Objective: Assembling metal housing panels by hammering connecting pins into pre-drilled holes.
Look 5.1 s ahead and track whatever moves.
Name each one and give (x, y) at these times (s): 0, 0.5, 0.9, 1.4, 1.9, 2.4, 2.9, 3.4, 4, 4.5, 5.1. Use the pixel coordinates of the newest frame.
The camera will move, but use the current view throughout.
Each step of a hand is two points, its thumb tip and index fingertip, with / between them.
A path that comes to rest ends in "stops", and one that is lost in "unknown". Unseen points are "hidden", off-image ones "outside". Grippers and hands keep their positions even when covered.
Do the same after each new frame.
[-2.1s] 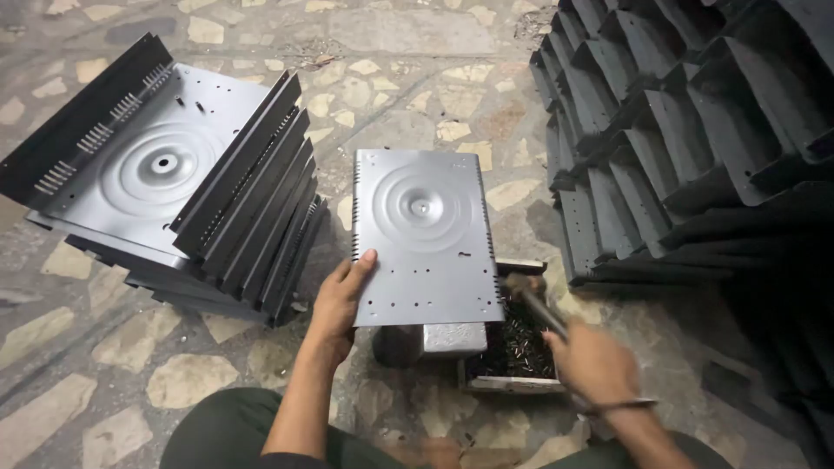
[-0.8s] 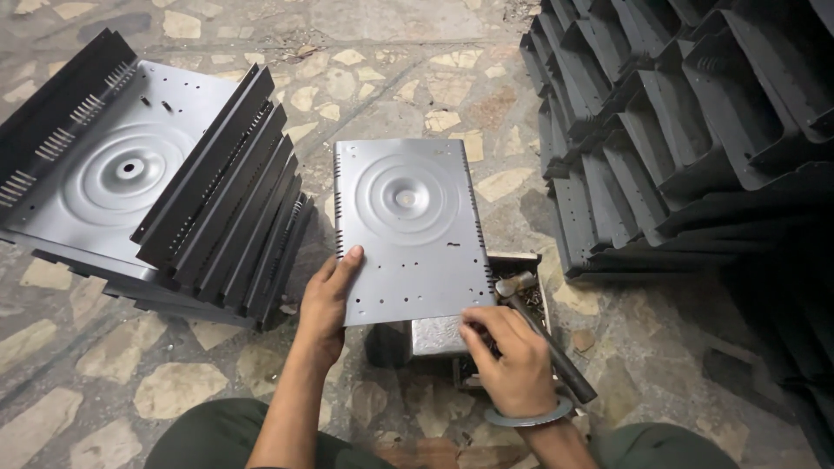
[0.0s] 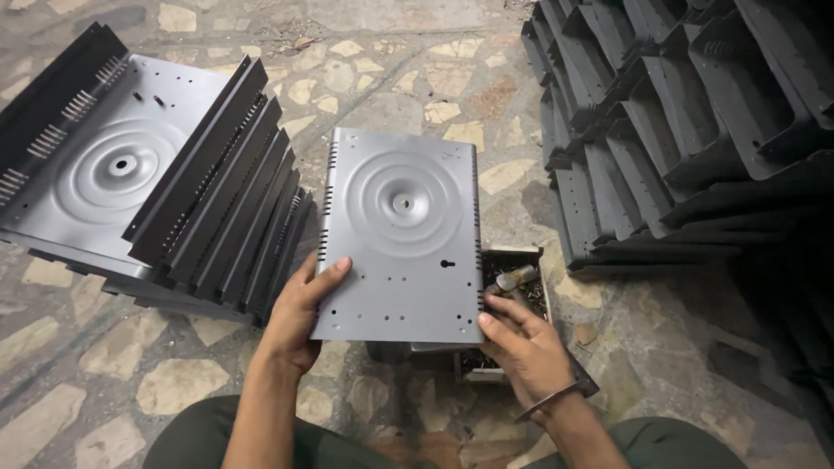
gray metal housing panel: (401, 234) (400, 237) (396, 233) (394, 227) (396, 226) (392, 223) (456, 245) (101, 61) (90, 130) (99, 130) (99, 130)
ball-peen hammer: (536, 317) (536, 317) (530, 317) (514, 341) (524, 320) (531, 305) hidden hidden (515, 320) stops
left hand: (343, 261)/(351, 247) (348, 264)/(351, 252) (345, 259)/(348, 254) (346, 255)/(349, 249) (345, 257)/(347, 245) (338, 253)/(345, 245) (220, 246)/(355, 208) outside/(28, 135) (16, 177)/(33, 168) (217, 269)/(189, 255) (412, 282)/(410, 266)
right hand: (487, 320)/(483, 302) (486, 319)/(481, 301) (542, 328)/(548, 315) (507, 395)/(513, 387) (552, 399)/(556, 395) (537, 337)/(562, 332) (559, 266)/(501, 246) (502, 244)/(469, 244) (480, 334)/(477, 325) (479, 341)/(475, 335) (494, 298)/(491, 287)

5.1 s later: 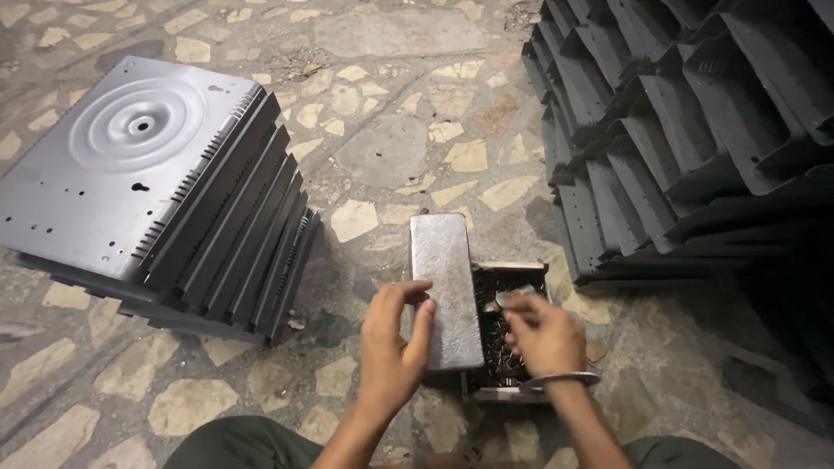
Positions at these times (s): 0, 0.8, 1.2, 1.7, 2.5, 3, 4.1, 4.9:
small metal pin: hidden (451, 306) (427, 303) (431, 300) (440, 295) stops
left hand: (429, 304)/(426, 288) (450, 320)/(443, 303) (426, 309)/(423, 298) (433, 311)/(429, 296) (468, 313)/(441, 266) (511, 321)/(486, 282) (480, 312)/(445, 275) (488, 319)/(450, 271)
right hand: (511, 315)/(507, 305) (476, 305)/(471, 294) (457, 312)/(458, 296) (459, 311)/(458, 294) (561, 314)/(548, 306) (565, 335)/(568, 320) (590, 321)/(591, 317) (500, 361)/(496, 358)

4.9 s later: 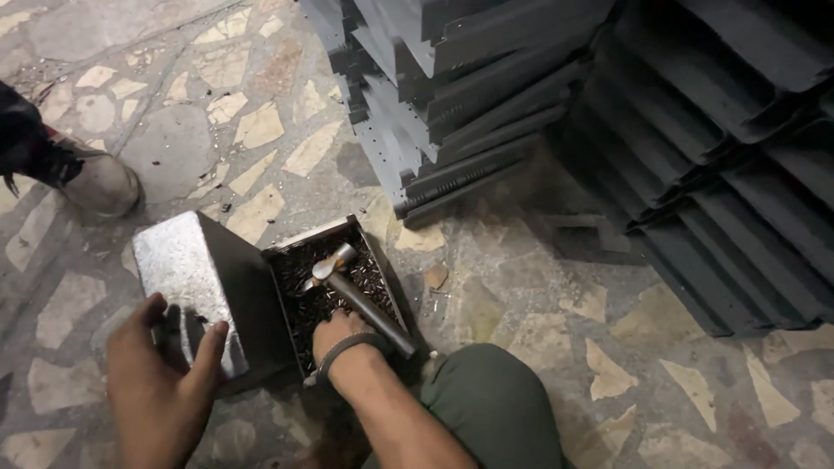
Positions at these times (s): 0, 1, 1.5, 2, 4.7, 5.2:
left hand: (220, 331)/(155, 300) (157, 353)/(86, 328) (195, 323)/(143, 318) (157, 307)/(126, 318) unknown
right hand: (328, 336)/(331, 333) (549, 14)/outside (463, 113)/(527, 64) (391, 219)/(378, 197) unknown

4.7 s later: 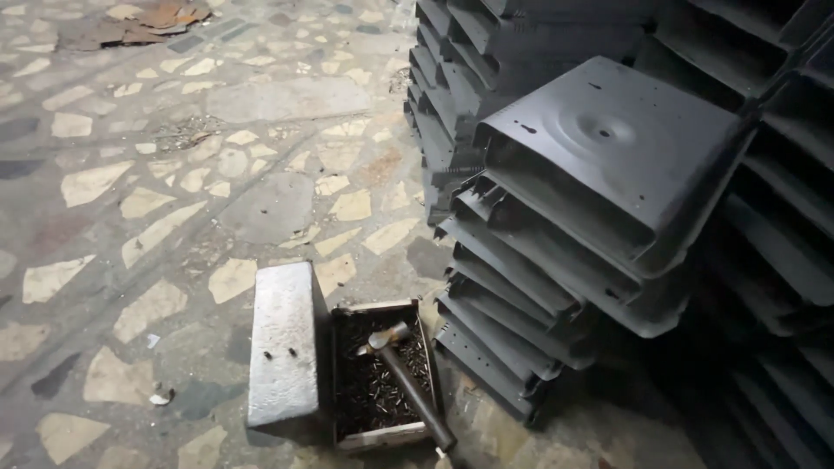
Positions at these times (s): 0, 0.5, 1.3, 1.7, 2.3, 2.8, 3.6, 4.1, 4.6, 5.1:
gray metal housing panel: (615, 143) (615, 143) (371, 240) (249, 228) (311, 306) stops

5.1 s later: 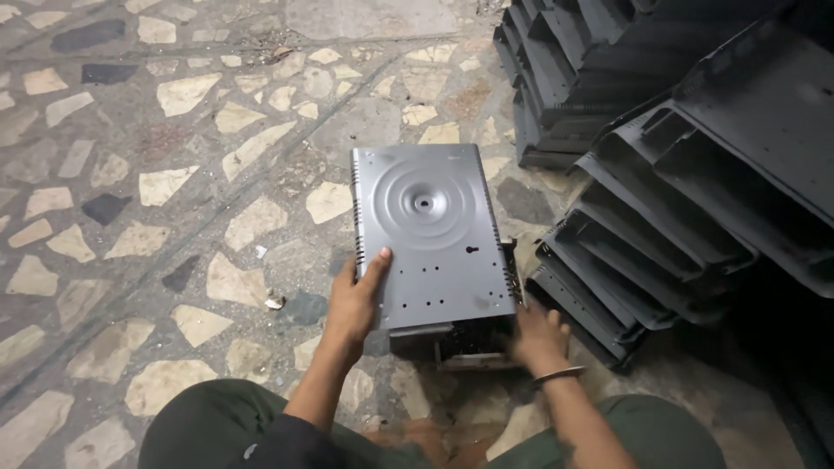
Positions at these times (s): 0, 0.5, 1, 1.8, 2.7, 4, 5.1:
ball-peen hammer: hidden (566, 255) (685, 217) (461, 305) (445, 299) (541, 344) (541, 344)
gray metal housing panel: (431, 234) (428, 235) (432, 236) (432, 234) (434, 234) (374, 237) (378, 184)
left hand: (383, 252)/(384, 256) (380, 253)/(377, 257) (383, 253)/(365, 253) (383, 255)/(373, 250) (382, 250)/(375, 247) (329, 299)/(331, 294) (367, 235)/(356, 256)
right hand: (513, 322)/(521, 304) (529, 283)/(537, 298) (536, 284)/(546, 286) (468, 335)/(482, 331) (454, 338)/(473, 339) (471, 324)/(468, 320) (444, 284)/(442, 277)

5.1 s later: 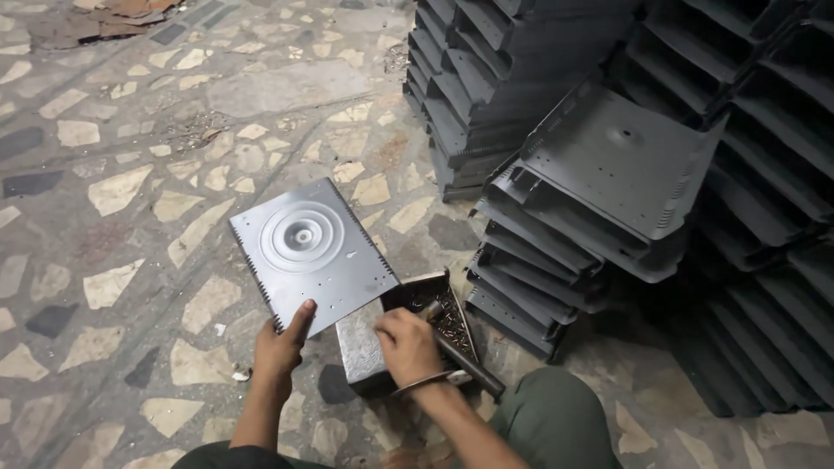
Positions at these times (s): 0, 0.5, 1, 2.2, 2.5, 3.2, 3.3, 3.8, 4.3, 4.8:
ball-peen hammer: (453, 349) (453, 349) (453, 349) (453, 349) hidden hidden hidden hidden (433, 348) (400, 334)
gray metal housing panel: (313, 258) (310, 261) (309, 262) (308, 267) (315, 274) (313, 271) (313, 271) (313, 271) (311, 277) (308, 277)
left hand: (310, 304)/(305, 322) (308, 309)/(300, 323) (305, 313)/(298, 320) (303, 312)/(301, 327) (286, 309)/(291, 328) (278, 325)/(280, 321) (277, 324)/(279, 321) (277, 324)/(279, 323) (283, 327)/(279, 330) (283, 329)/(277, 329)
right hand: (382, 332)/(379, 326) (383, 330)/(382, 307) (384, 331)/(388, 323) (389, 311)/(393, 296) (414, 288)/(394, 292) (391, 320)/(384, 315) (391, 320)/(385, 316) (391, 319)/(386, 317) (448, 365)/(463, 348) (409, 360)/(428, 375)

